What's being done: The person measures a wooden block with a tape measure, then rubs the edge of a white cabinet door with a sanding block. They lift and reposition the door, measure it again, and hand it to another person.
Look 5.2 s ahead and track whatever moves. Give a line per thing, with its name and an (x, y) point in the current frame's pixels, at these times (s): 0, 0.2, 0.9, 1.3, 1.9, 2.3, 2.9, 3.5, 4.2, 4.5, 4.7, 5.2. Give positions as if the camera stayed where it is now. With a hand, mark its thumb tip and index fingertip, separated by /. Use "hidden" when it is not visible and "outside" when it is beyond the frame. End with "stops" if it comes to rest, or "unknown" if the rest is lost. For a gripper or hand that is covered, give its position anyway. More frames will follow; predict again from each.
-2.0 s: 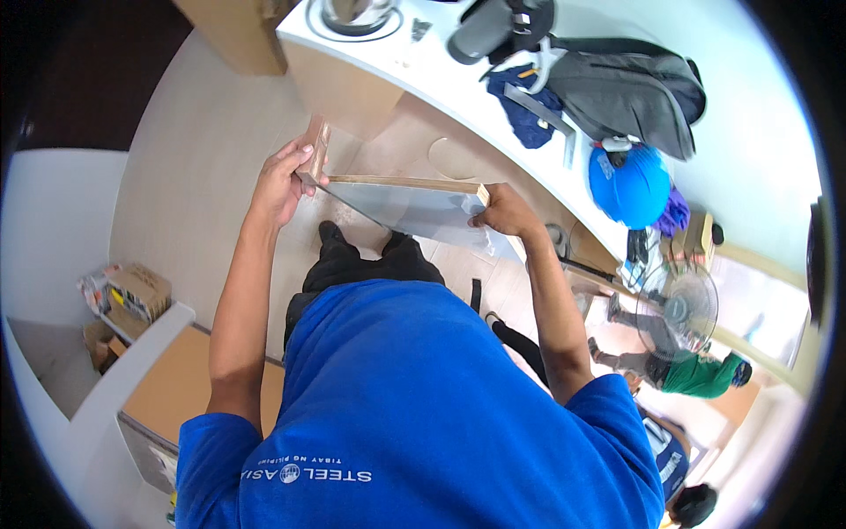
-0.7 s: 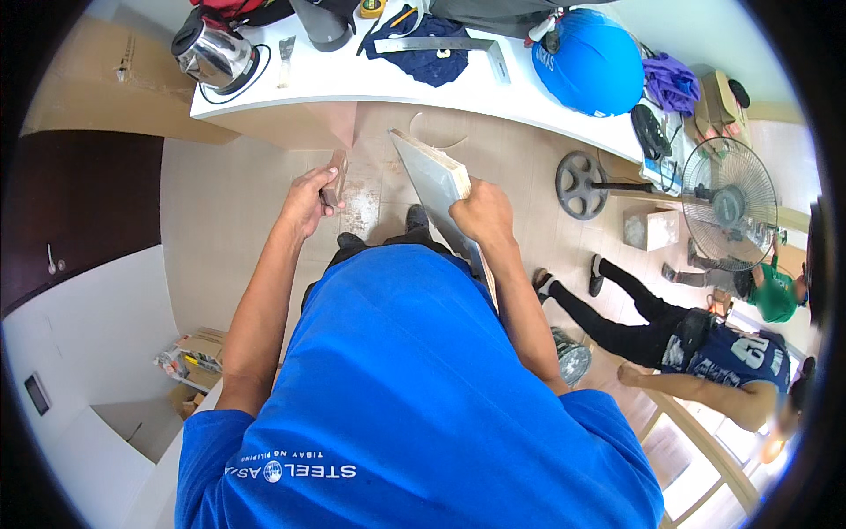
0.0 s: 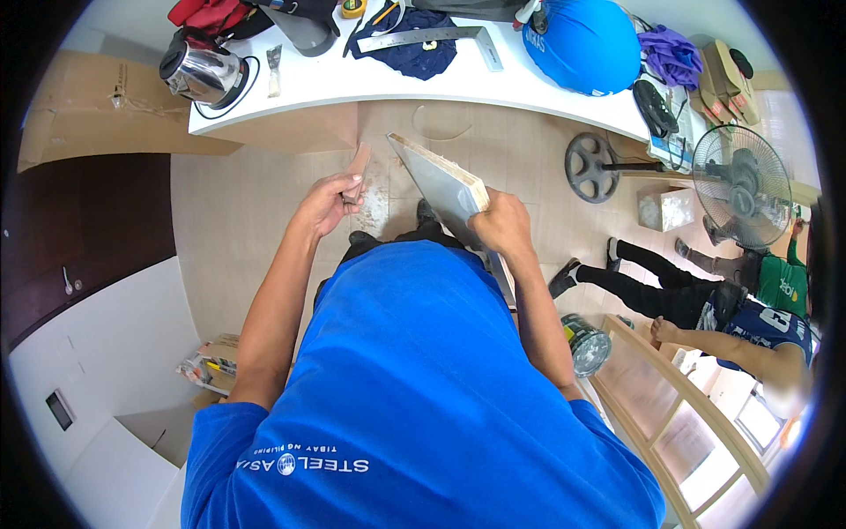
white cabinet door: (444, 196) (453, 204) (510, 202) (583, 133) (461, 163) (432, 200) (419, 214) (410, 214) stops
wooden sanding block: (357, 172) (383, 155) (337, 148) (331, 174) (323, 213) (317, 243) (293, 267) (302, 191) (315, 144) (328, 111) (300, 221) (320, 142)
left hand: (360, 180)/(364, 177) (382, 165)/(384, 161) (325, 141)/(344, 133) (367, 140)/(409, 126) (320, 227)/(356, 224) (311, 249)/(335, 243) (292, 276)/(287, 245) (299, 189)/(301, 165) (311, 142)/(313, 124) (319, 115)/(319, 98) (295, 212)/(297, 189) (313, 146)/(316, 128)
right hand: (476, 219)/(476, 199) (483, 225)/(487, 204) (633, 254)/(656, 192) unknown

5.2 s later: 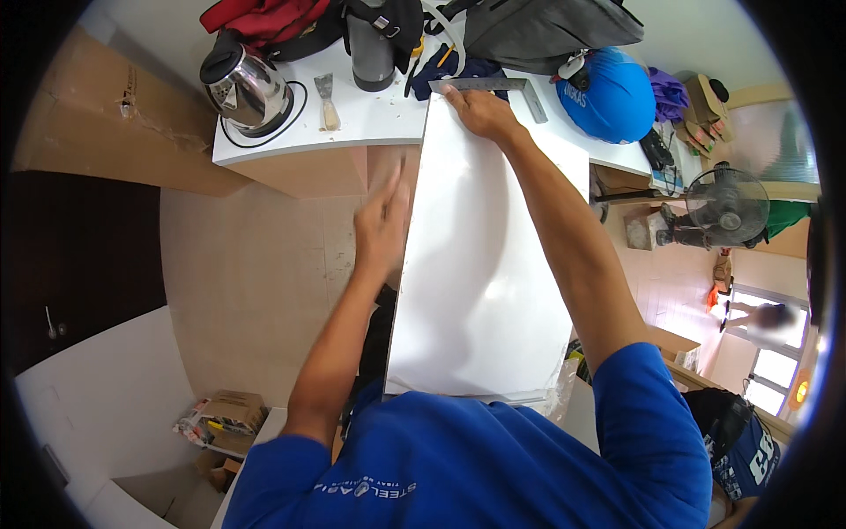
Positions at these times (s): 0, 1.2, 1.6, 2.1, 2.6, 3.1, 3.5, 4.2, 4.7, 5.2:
wooden sanding block: (406, 183) (409, 139) (404, 100) (399, 207) (381, 346) (408, 260) (404, 125) (413, 198) (409, 121) (415, 86)
left hand: (403, 186)/(395, 167) (409, 127)/(403, 110) (402, 104)/(397, 93) (393, 207)/(388, 185) (373, 346)/(369, 316) (401, 268)/(398, 240) (393, 136)/(388, 122) (405, 223)/(397, 197) (404, 136)/(399, 122) (410, 92)/(404, 83)
right hand: (445, 88)/(461, 105) (440, 96)/(446, 97) (432, 93)/(443, 93) (431, 98)/(439, 99) (431, 92)/(443, 93) (459, 89)/(469, 87) (423, 90)/(435, 86) (441, 95)/(451, 93) (431, 96)/(440, 95) (437, 93)/(449, 103)

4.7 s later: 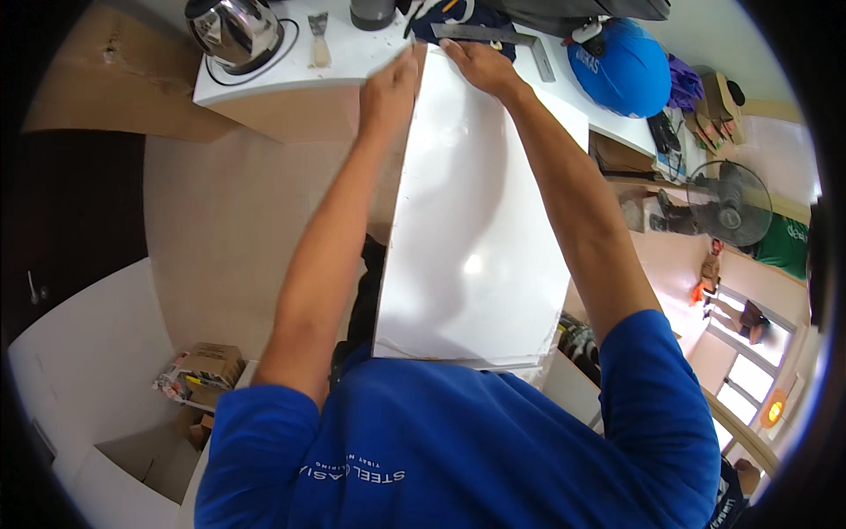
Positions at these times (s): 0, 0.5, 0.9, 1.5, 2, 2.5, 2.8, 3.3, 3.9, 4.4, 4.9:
white cabinet door: (473, 212) (473, 211) (477, 210) (487, 214) (509, 204) (521, 202) (574, 179) (667, 170) (611, 202) (656, 283) (641, 356)
wooden sanding block: (416, 63) (427, 32) (402, 154) (430, 90) (386, 50) (388, 55) (388, 55) (388, 55) hidden hidden hidden
left hand: (409, 76)/(405, 64) (421, 35)/(416, 27) (403, 148)/(400, 126) (430, 84)/(428, 71) (398, 52)/(377, 41) (434, 129)/(426, 127) (512, 222)/(488, 207) (557, 214)/(549, 183) (457, 167)/(466, 151) (564, 189)/(568, 185) (617, 303)/(629, 302)
right hand: (443, 43)/(451, 46) (450, 41)/(460, 56) (461, 44)/(467, 59) (467, 48)/(471, 63) (519, 40)/(516, 57) (550, 33)/(546, 54) (639, 13)/(622, 36) (736, 135)/(763, 139) (720, 223)/(698, 215) (733, 321)/(712, 322) (688, 384)/(672, 383)

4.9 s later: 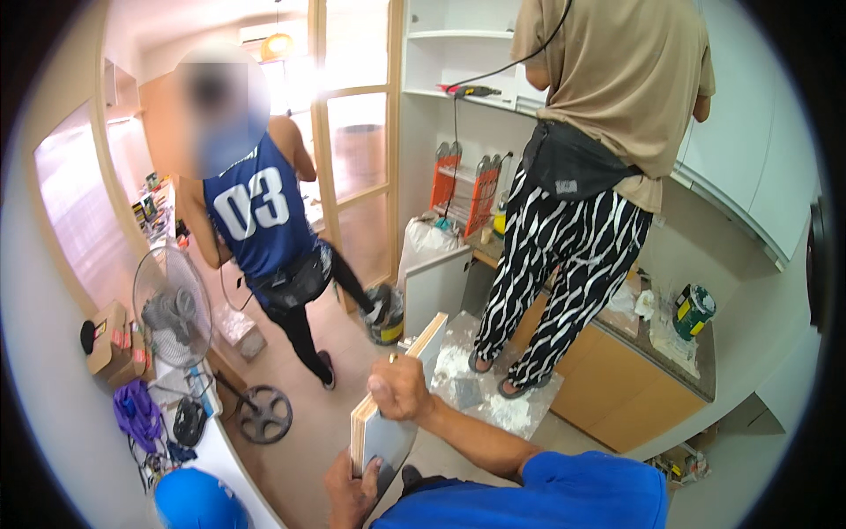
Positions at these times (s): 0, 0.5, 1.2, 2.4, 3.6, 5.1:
white cabinet door: (390, 430) (394, 351) (346, 295) (258, 195) (318, 188) (337, 234)
left hand: (375, 466)/(361, 453) (389, 404)/(376, 383) (338, 320)/(335, 310) (202, 171)/(200, 172) (255, 156)/(264, 154) (291, 226)/(300, 231)
right hand: (368, 381)/(380, 390) (378, 331)/(390, 342) (348, 257)/(354, 268) (327, 243)/(309, 250) (370, 246)/(363, 247) (370, 265)/(381, 270)

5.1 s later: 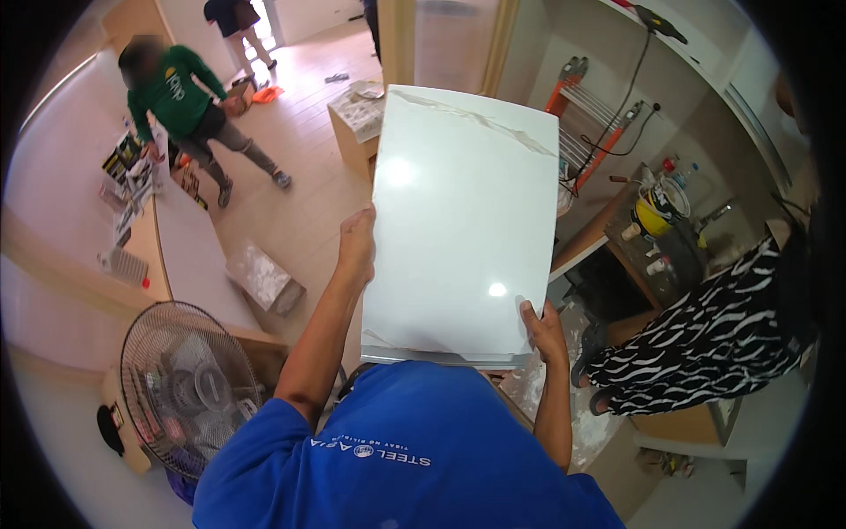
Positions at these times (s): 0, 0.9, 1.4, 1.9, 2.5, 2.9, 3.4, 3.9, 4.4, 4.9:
white cabinet door: (460, 227) (471, 239) (458, 238) (481, 204) (477, 199) (453, 197) (417, 194) (435, 217) (447, 240) (445, 264)
left hand: (367, 206)/(381, 209) (364, 291)/(395, 274) (353, 313)/(381, 289) (375, 290)/(385, 262) (370, 251)/(393, 245) (350, 257)/(375, 243) (337, 281)/(355, 265) (331, 282)/(358, 274) (337, 279)/(352, 294) (341, 263)/(357, 274)
right hand: (522, 302)/(525, 291) (551, 284)/(538, 278) (545, 280)/(532, 275) (547, 281)/(538, 275) (547, 297)/(541, 294) (523, 299)/(523, 301) (510, 301)/(513, 304) (530, 262)/(523, 248) (550, 245)/(544, 232) (541, 272)/(537, 256)

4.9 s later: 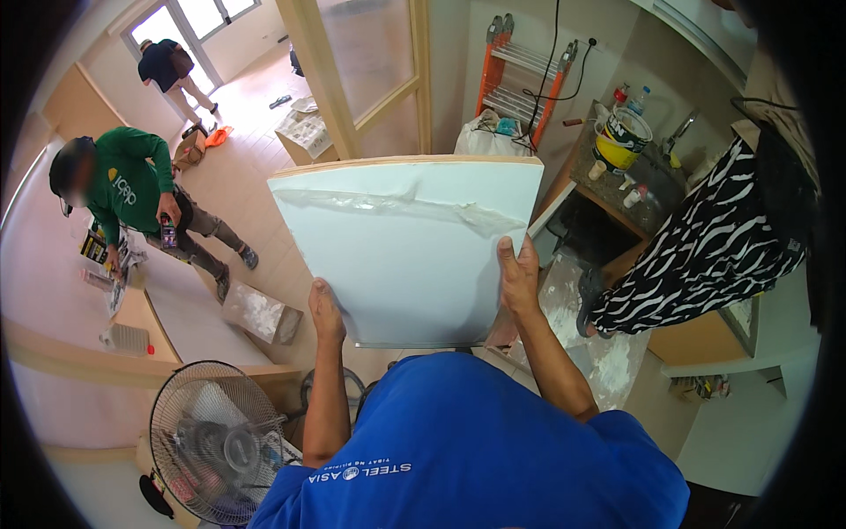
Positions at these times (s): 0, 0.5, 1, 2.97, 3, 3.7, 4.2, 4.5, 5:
white cabinet door: (412, 254) (423, 262) (407, 256) outside outside outside outside (625, 523) (672, 480)
left hand: (317, 279)/(335, 285) (325, 292)/(342, 297) (330, 317)/(346, 322) (589, 512)/(583, 506) (588, 512)/(581, 505) (614, 502)/(602, 498) (639, 497)/(627, 494) (653, 485)/(644, 481) (683, 436)/(672, 435)
right hand: (506, 238)/(500, 223) (510, 249)/(506, 235) (492, 206)/(478, 201) outside outside outside outside outside (672, 522)/(665, 519)

